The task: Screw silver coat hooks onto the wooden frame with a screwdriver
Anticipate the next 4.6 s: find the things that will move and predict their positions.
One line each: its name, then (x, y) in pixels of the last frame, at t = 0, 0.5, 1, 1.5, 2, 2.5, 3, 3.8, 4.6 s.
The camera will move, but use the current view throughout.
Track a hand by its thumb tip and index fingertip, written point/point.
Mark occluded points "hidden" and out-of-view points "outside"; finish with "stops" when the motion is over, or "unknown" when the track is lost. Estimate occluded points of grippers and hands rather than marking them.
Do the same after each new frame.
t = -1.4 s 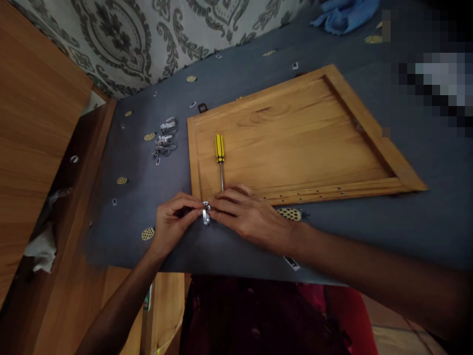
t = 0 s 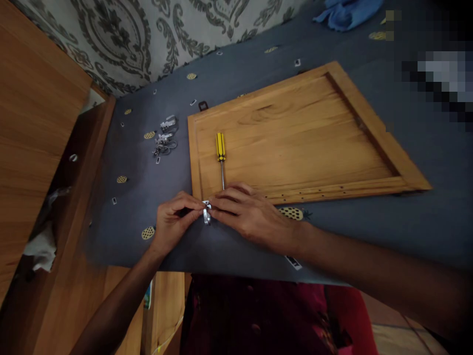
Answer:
left hand: (207, 208)/(204, 211) (205, 208)/(206, 211) (205, 208)/(207, 209) (203, 210)/(205, 206) (206, 226)/(205, 199) (214, 226)/(209, 198) (214, 226)/(208, 199) (213, 226)/(207, 204) (212, 224)/(203, 215)
right hand: (215, 217)/(208, 213) (215, 217)/(208, 214) (214, 217)/(208, 214) (214, 218)/(208, 213) (214, 217)/(208, 214) (215, 217)/(207, 214) (215, 217)/(208, 215) (211, 211)/(198, 212) (204, 214)/(203, 221)

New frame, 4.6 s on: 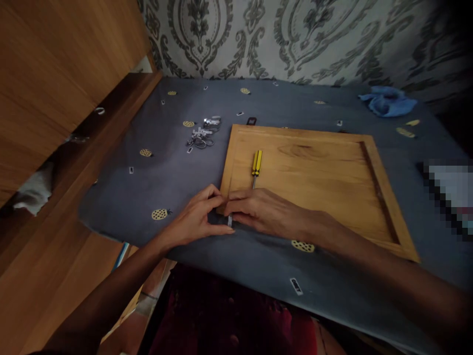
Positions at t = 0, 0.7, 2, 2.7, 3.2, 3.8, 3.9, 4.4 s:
left hand: (240, 228)/(227, 216) (240, 226)/(231, 213) (235, 228)/(236, 205) (236, 229)/(236, 207) (235, 227)/(236, 209) (234, 229)/(236, 205) stops
right hand: (230, 216)/(226, 222) (237, 213)/(230, 217) (238, 211)/(242, 210) (234, 213)/(238, 208) (232, 212)/(237, 207) (249, 217)/(240, 220) (246, 218)/(235, 221) (243, 216)/(229, 215)

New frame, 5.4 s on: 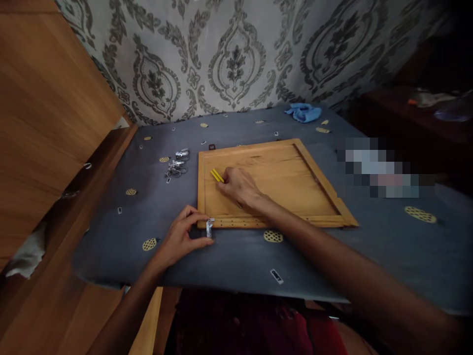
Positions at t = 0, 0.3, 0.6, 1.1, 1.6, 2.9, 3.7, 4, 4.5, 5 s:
yellow-handled screwdriver: (222, 181) (231, 184) (230, 186) (223, 192) (220, 196) (212, 203) (213, 203) (214, 205) (214, 205) (217, 200)
right hand: (220, 183)/(222, 183) (222, 179)/(232, 179) (221, 185)/(230, 185) (216, 192)/(227, 190) (213, 199)/(223, 196) (203, 208)/(210, 206) (205, 208)/(213, 210) (204, 209)/(217, 208) (206, 212)/(216, 209) (208, 203)/(219, 203)

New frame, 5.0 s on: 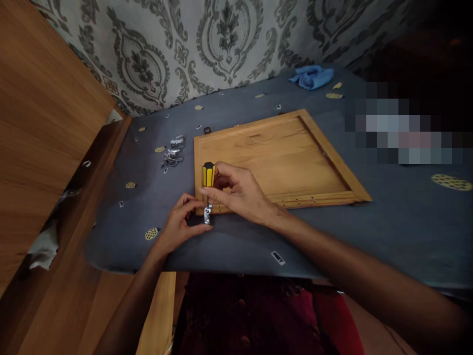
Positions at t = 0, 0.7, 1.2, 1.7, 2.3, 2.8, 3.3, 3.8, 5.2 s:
yellow-handled screwdriver: (208, 185) (208, 184) (208, 183) (205, 188) (198, 184) (197, 189) (200, 190) (188, 185) (199, 184)
right hand: (198, 189)/(212, 189) (198, 189)/(214, 188) (199, 188)/(214, 188) (199, 193)/(209, 195) (192, 190)/(199, 189) (189, 196)/(198, 195) (189, 197)/(203, 190) (172, 190)/(193, 186) (185, 190)/(204, 186)

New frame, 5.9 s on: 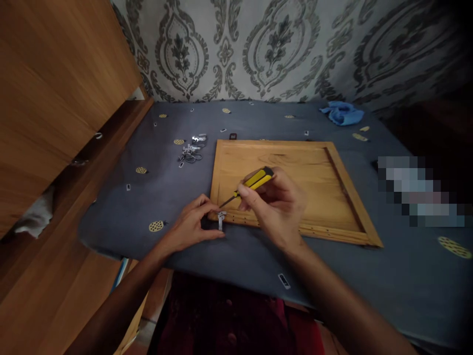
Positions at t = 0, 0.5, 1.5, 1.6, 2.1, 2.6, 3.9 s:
yellow-handled screwdriver: (248, 186) (236, 191) (232, 194) stops
right hand: (230, 187)/(248, 189) (222, 193)/(238, 196) (219, 198)/(234, 199) (220, 198)/(239, 202) (225, 193)/(242, 199) (221, 196)/(232, 195) (220, 198)/(236, 196)

